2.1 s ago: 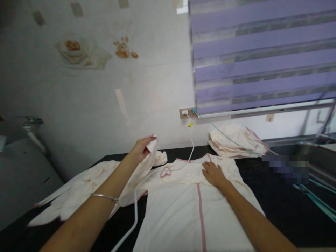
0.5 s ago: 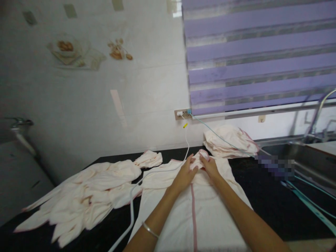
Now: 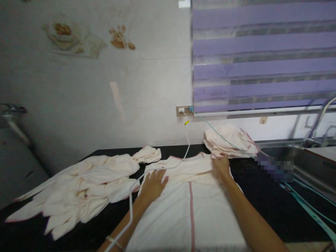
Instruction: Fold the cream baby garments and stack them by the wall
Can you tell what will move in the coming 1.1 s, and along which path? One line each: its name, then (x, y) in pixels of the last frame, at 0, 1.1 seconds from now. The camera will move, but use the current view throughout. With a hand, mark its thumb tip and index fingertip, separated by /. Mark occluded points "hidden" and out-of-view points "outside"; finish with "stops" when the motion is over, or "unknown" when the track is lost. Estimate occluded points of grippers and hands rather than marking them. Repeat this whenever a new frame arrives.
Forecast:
left hand: (165, 179)/(167, 172) (163, 180)/(156, 171)
right hand: (213, 155)/(219, 153) (210, 164)/(223, 164)

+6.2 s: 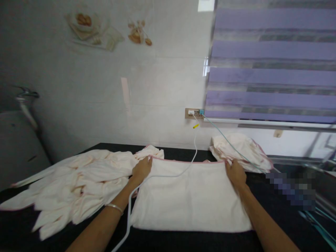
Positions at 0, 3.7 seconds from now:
cream baby garment with pink trim: (191, 195) (210, 197)
left hand: (152, 159)/(150, 162) (195, 178)/(196, 177)
right hand: (227, 162)/(232, 164) (191, 173)/(186, 169)

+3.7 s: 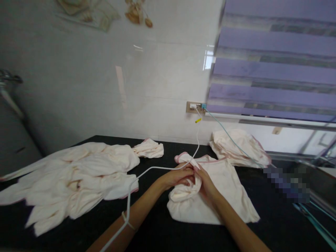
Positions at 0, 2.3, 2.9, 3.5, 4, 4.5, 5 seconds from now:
cream baby garment with pink trim: (213, 191) (225, 188) (224, 190) (219, 189) (222, 190) (222, 192) (225, 198)
left hand: (197, 173)/(198, 171) (251, 218)/(250, 203) (233, 193)/(229, 179) (224, 199)/(217, 183) (214, 190)/(218, 184) (200, 180)/(209, 179) (198, 186)/(207, 183)
right hand: (194, 167)/(188, 164) (226, 160)/(226, 161) (222, 161)/(220, 154) (214, 168)/(215, 162) (226, 167)/(228, 162) (217, 162)/(217, 167) (208, 170)/(218, 182)

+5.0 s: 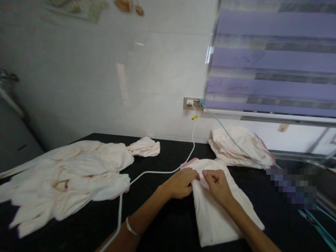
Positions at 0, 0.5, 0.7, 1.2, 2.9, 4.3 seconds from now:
cream baby garment with pink trim: (219, 203) (217, 200) (208, 184) (188, 168) (188, 199) (193, 187)
left hand: (192, 188)/(201, 185) (185, 186)/(195, 180) (180, 178)/(188, 171) (171, 176)/(175, 163) (171, 167)/(172, 170) (175, 162)/(179, 163)
right hand: (202, 172)/(212, 185) (186, 200)/(189, 180) (195, 195)/(194, 180) (210, 175)/(205, 171) (206, 170)/(203, 174) (207, 165)/(205, 167)

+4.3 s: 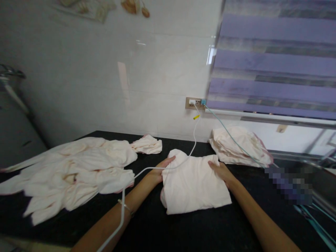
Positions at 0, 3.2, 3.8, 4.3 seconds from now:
cream baby garment with pink trim: (194, 183) (240, 145) stops
right hand: (208, 162)/(206, 165) (227, 142)/(228, 137) (195, 172)/(195, 171) (196, 175)/(195, 177)

